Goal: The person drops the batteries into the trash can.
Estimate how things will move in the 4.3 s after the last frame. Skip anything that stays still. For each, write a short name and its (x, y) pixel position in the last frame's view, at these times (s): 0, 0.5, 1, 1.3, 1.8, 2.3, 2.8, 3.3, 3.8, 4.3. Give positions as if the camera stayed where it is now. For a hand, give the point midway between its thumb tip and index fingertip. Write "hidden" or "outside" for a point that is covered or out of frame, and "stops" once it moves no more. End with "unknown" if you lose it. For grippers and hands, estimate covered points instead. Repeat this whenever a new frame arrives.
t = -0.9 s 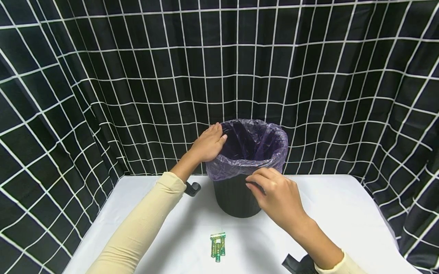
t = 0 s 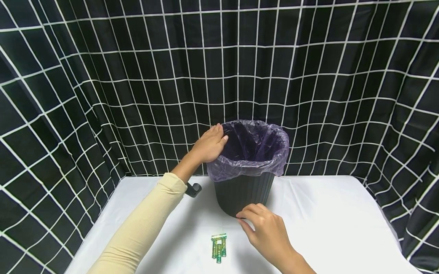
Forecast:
green and gold battery: (224, 247) (224, 247) (224, 247) (224, 247) (225, 244) (229, 246) (232, 239) (234, 233) (235, 222) (239, 210)
right hand: (245, 212) (241, 221) (235, 230) (234, 233) (234, 236) (238, 238) (240, 232) (241, 225) (243, 217) (247, 205)

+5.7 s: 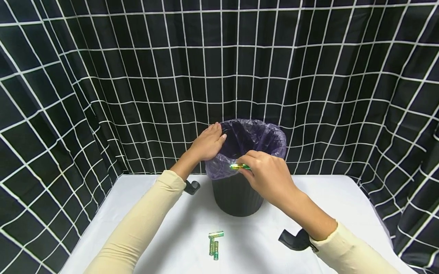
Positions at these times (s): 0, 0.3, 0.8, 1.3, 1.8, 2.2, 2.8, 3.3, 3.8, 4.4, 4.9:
green and gold battery: (240, 167) (240, 158) (239, 149) (242, 146) hidden hidden hidden hidden hidden hidden hidden
right hand: (247, 165) (248, 158) (247, 149) (248, 146) (248, 144) (248, 144) (243, 151) (242, 161) (237, 182) (233, 203) (231, 214)

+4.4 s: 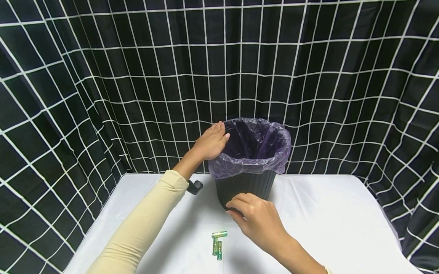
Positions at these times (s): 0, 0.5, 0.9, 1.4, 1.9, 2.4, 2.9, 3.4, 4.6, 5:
green and gold battery: (219, 234) (219, 234) (219, 234) (219, 234) (220, 234) (220, 235) (221, 235) (228, 237) (231, 219) (238, 211)
right hand: (236, 204) (234, 215) (233, 221) (233, 223) (231, 226) (232, 227) (234, 227) (238, 229) (242, 212) (249, 204)

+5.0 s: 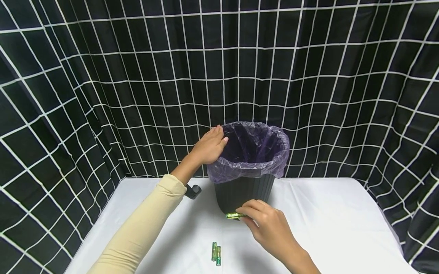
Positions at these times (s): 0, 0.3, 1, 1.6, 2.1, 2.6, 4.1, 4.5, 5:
green and gold battery: (235, 215) (238, 211) (245, 192) (247, 164) (247, 152) (249, 148) hidden hidden hidden
right hand: (247, 208) (250, 204) (257, 187) (259, 161) (259, 150) (258, 146) (250, 167) (248, 181) (244, 197)

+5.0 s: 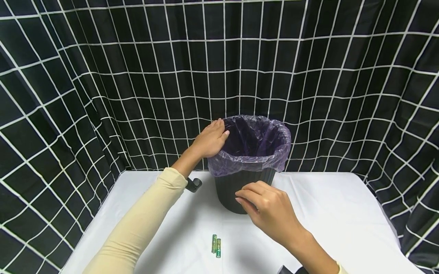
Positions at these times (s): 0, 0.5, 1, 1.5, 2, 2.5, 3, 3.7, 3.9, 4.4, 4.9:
green and gold battery: (218, 248) (218, 248) (218, 248) (218, 248) (218, 248) (221, 250) (222, 248) (226, 235) (227, 232) (233, 216) (240, 196)
right hand: (245, 192) (239, 208) (232, 223) (229, 234) (229, 238) (230, 239) (233, 238) (237, 227) (238, 224) (242, 210) (250, 188)

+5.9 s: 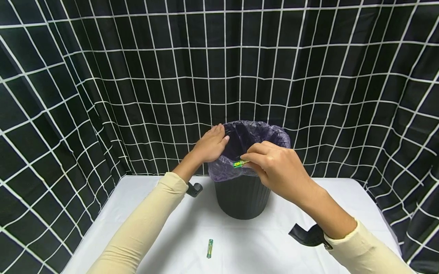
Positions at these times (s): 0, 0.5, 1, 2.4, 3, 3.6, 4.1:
green and gold battery: (241, 163) (243, 152) (245, 149) hidden hidden hidden hidden
right hand: (252, 159) (253, 149) (252, 146) (245, 156) (237, 181) (229, 209) (222, 226)

